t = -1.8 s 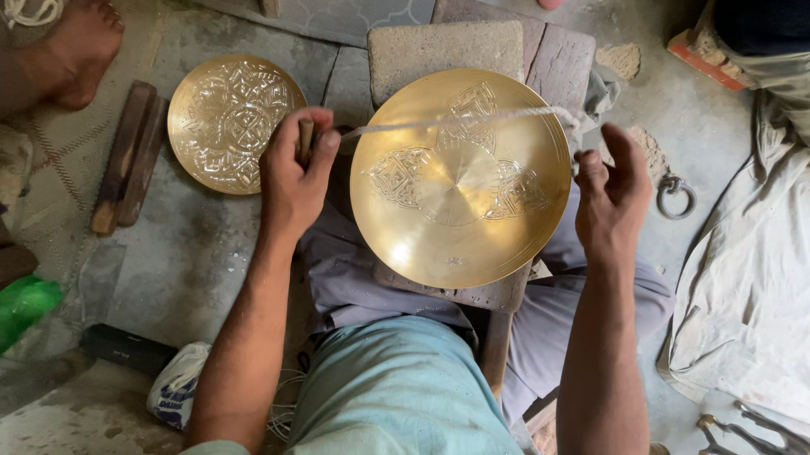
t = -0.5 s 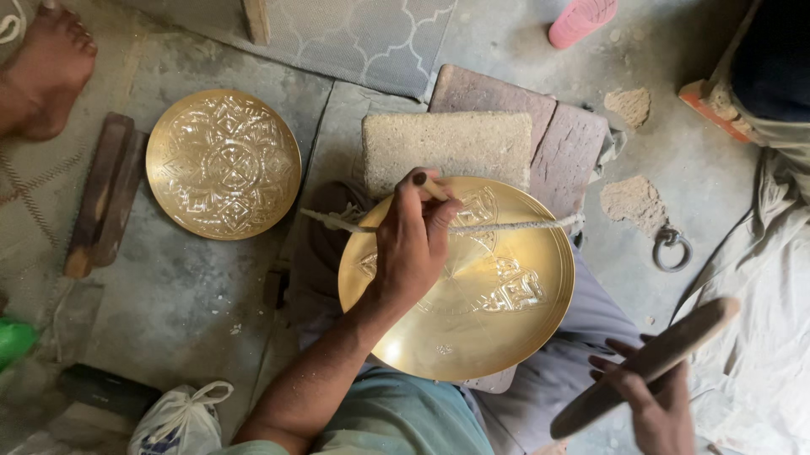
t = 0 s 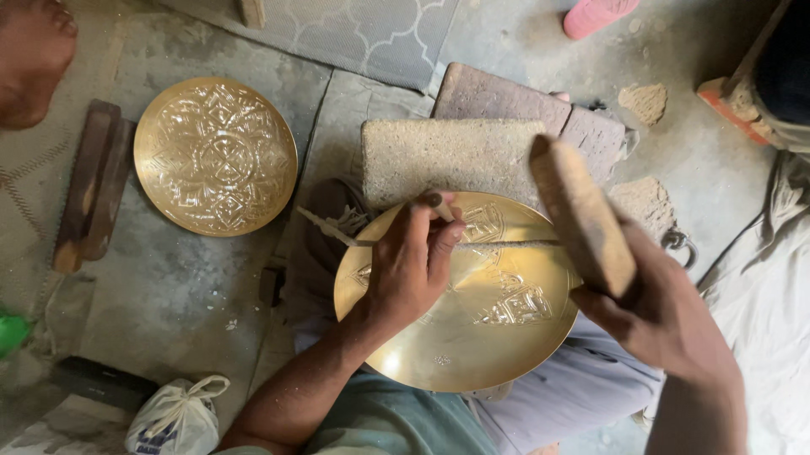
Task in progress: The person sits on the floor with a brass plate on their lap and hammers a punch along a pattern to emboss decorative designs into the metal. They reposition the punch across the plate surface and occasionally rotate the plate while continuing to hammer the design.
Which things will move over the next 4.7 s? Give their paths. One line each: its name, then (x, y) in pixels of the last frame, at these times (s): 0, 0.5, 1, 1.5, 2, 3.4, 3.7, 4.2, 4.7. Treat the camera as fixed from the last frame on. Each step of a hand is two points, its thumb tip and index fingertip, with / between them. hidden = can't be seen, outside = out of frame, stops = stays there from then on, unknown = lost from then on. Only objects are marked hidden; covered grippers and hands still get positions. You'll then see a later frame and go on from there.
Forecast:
metal engraving punch: (442, 209) (451, 229) (480, 220) hidden hidden hidden hidden (336, 313) outside
wooden mallet stick: (587, 221) (649, 283) (723, 215) (575, 220) (589, 202) (584, 220) (595, 214) (626, 379) (477, 453)
left hand: (458, 227)/(446, 199) (479, 260)/(459, 235) (492, 235)/(479, 210) (481, 233)/(478, 219) (481, 225)/(483, 214) (473, 225)/(470, 213) (481, 224)/(471, 201) (369, 322)/(350, 310) outside
right hand: (584, 301)/(592, 221) (616, 336)/(630, 296) (655, 300)/(713, 256) (681, 246)/(659, 182) (694, 227)/(679, 164) (680, 241)/(651, 186) (690, 258)/(665, 202) (580, 407)/(622, 409) outside

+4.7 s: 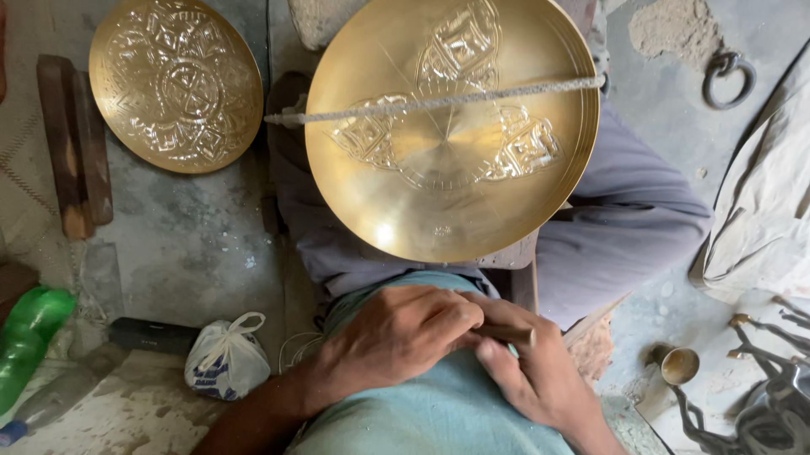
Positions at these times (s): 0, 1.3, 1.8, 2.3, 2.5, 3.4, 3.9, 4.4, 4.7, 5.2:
metal engraving punch: (504, 334) (501, 200) (498, 202) (492, 210) (486, 214) (480, 223) (476, 232) (479, 238) (474, 234) (467, 243)
large partly engraved brass plate: (452, 120) (459, 128) (460, 130) (461, 129) (460, 129) (461, 129) (462, 127) stops
left hand: (473, 332)/(464, 310) (416, 215)/(408, 184) (416, 212)/(408, 184) (414, 209)/(407, 183) (412, 209)/(405, 182) (416, 206)/(409, 180) (413, 209)/(406, 181) (412, 210)/(405, 181) stops
right hand: (491, 338)/(481, 309) (477, 184)/(488, 170) (480, 188)/(485, 175) (470, 194)/(479, 185) (467, 199)/(473, 191) (465, 206)/(473, 199) (460, 216)/(466, 208) (461, 216)/(468, 212) (458, 219)/(463, 211) (448, 226)/(454, 218)

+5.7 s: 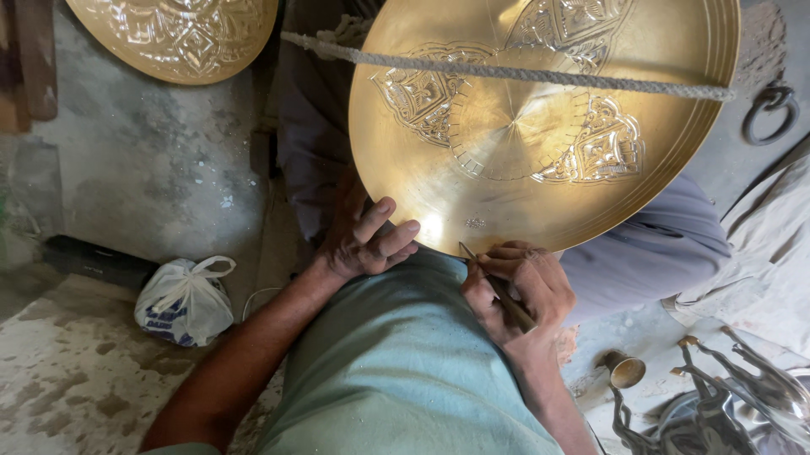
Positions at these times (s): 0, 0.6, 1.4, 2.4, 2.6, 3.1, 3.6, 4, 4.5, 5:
metal engraving punch: (500, 292) (499, 311) (600, 150) (612, 150) (612, 152) (617, 155) (628, 162) (629, 168) (632, 189) (650, 212)
wooden mallet stick: hidden hidden (791, 306) outside outside outside outside outside outside (771, 253)
large partly engraved brass plate: (521, 118) (538, 107) stops
left hand: (445, 238)/(449, 208) (513, 318)/(506, 296) (610, 189)/(610, 133) (621, 184)/(615, 145) (620, 185)/(614, 152) (622, 189)/(617, 155) (628, 199)/(633, 155) (624, 204)/(631, 161) (618, 226)/(639, 180) (628, 241)/(671, 204)
right hand: (478, 267)/(489, 260) (547, 333)/(566, 321) (695, 316)/(745, 293) outside outside outside outside outside outside (790, 319)/outside

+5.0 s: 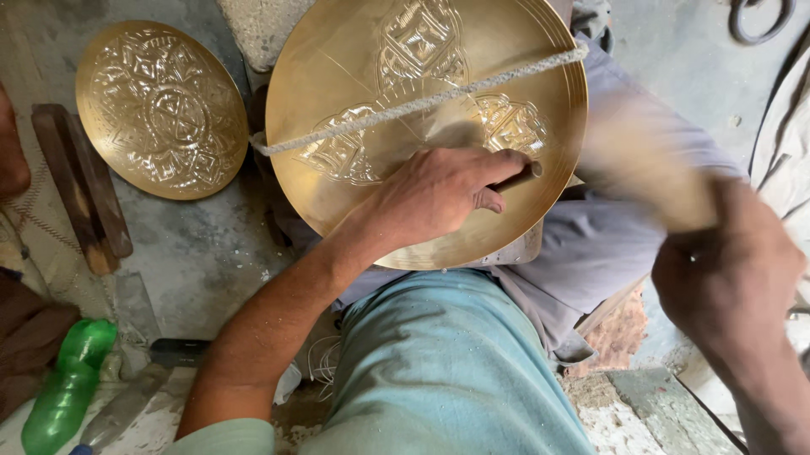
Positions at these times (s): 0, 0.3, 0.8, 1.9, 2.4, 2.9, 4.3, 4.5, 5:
metal engraving punch: (515, 178) (509, 187) (462, 171) (491, 190) (505, 204) (441, 166) (481, 199) (481, 201) (473, 204)
wooden mallet stick: (652, 171) (630, 195) (592, 116) (636, 183) (706, 220) (698, 192) (620, 209) (594, 223) (601, 213)
left hand: (509, 206)/(528, 166) (503, 209)/(521, 171) (475, 196)/(464, 165) (489, 219)/(498, 178) (487, 222)/(517, 190) (455, 195)/(445, 173) (469, 224)/(480, 192) (466, 224)/(481, 193) (457, 232)/(473, 200)
right hand: (692, 221)/(705, 191) (675, 216)/(697, 176) (690, 166)/(670, 102) (675, 225)/(682, 185) (621, 265)/(650, 224) (638, 257)/(681, 220) (645, 259)/(668, 211) (629, 268)/(651, 226) (628, 270)/(646, 223)

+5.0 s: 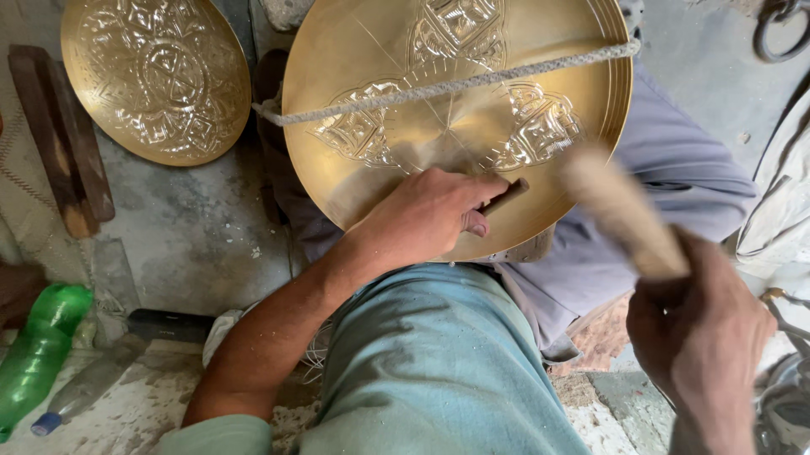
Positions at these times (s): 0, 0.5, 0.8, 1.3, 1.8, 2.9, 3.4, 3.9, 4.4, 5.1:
metal engraving punch: (502, 197) (492, 196) (444, 166) (393, 133) (416, 126) (398, 141) (393, 141) (385, 152) (371, 162) (368, 180)
wooden mallet stick: (630, 217) (633, 216) (628, 226) (711, 185) (683, 111) (566, 93) (524, 88) (492, 101) (465, 116) (440, 146)
left hand: (483, 224)/(504, 193) (481, 226)/(497, 188) (448, 193)/(442, 168) (410, 155)/(388, 104) (419, 153)/(411, 108) (411, 164)/(391, 125) (407, 168)/(384, 125) (404, 171)/(376, 135) (395, 175)/(359, 145) (399, 186)/(365, 178)
right hand: (652, 277)/(677, 231) (644, 278)/(665, 231) (646, 286)/(669, 237) (644, 264)/(692, 223) (648, 201)/(668, 178) (623, 157)/(605, 113) (634, 148)/(598, 93) (606, 131)/(573, 96) (580, 129)/(533, 83) (561, 154)/(507, 86)

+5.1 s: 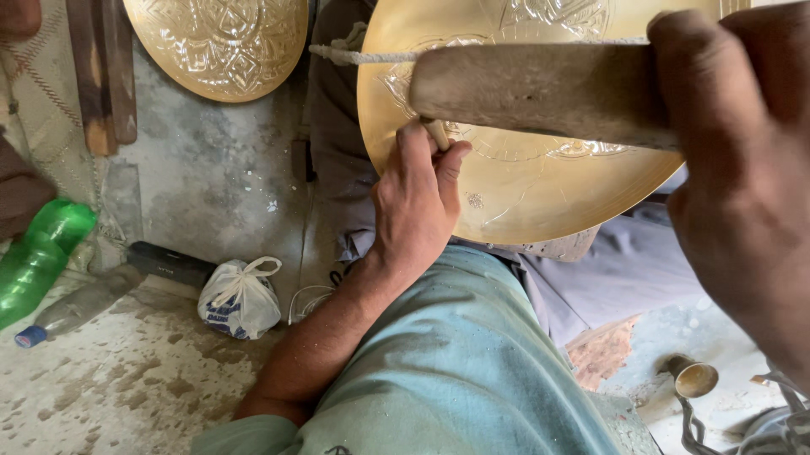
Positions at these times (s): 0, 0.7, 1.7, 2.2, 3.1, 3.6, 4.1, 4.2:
metal engraving punch: (437, 134) (483, 127) (454, 132) (442, 138) (435, 161) (458, 148) (441, 157) (438, 157)
wooden mallet stick: (557, 92) (611, 102) (583, 74) (558, 55) (524, 104) (572, 99) (540, 101) (518, 68)
left hand: (467, 146)/(435, 132) (485, 158)/(483, 113) (473, 157)/(451, 125) (468, 163)/(437, 145) (461, 169)/(430, 168) (477, 171)/(448, 154) (469, 174)/(435, 170) (468, 175)/(435, 173)
right hand: (694, 122)/(675, 23) (741, 170)/(737, 87) (733, 129)/(696, 60) (662, 95)/(659, 16) (645, 110)/(614, 29) (703, 112)/(672, 48) (654, 102)/(639, 52) (651, 87)/(631, 25)

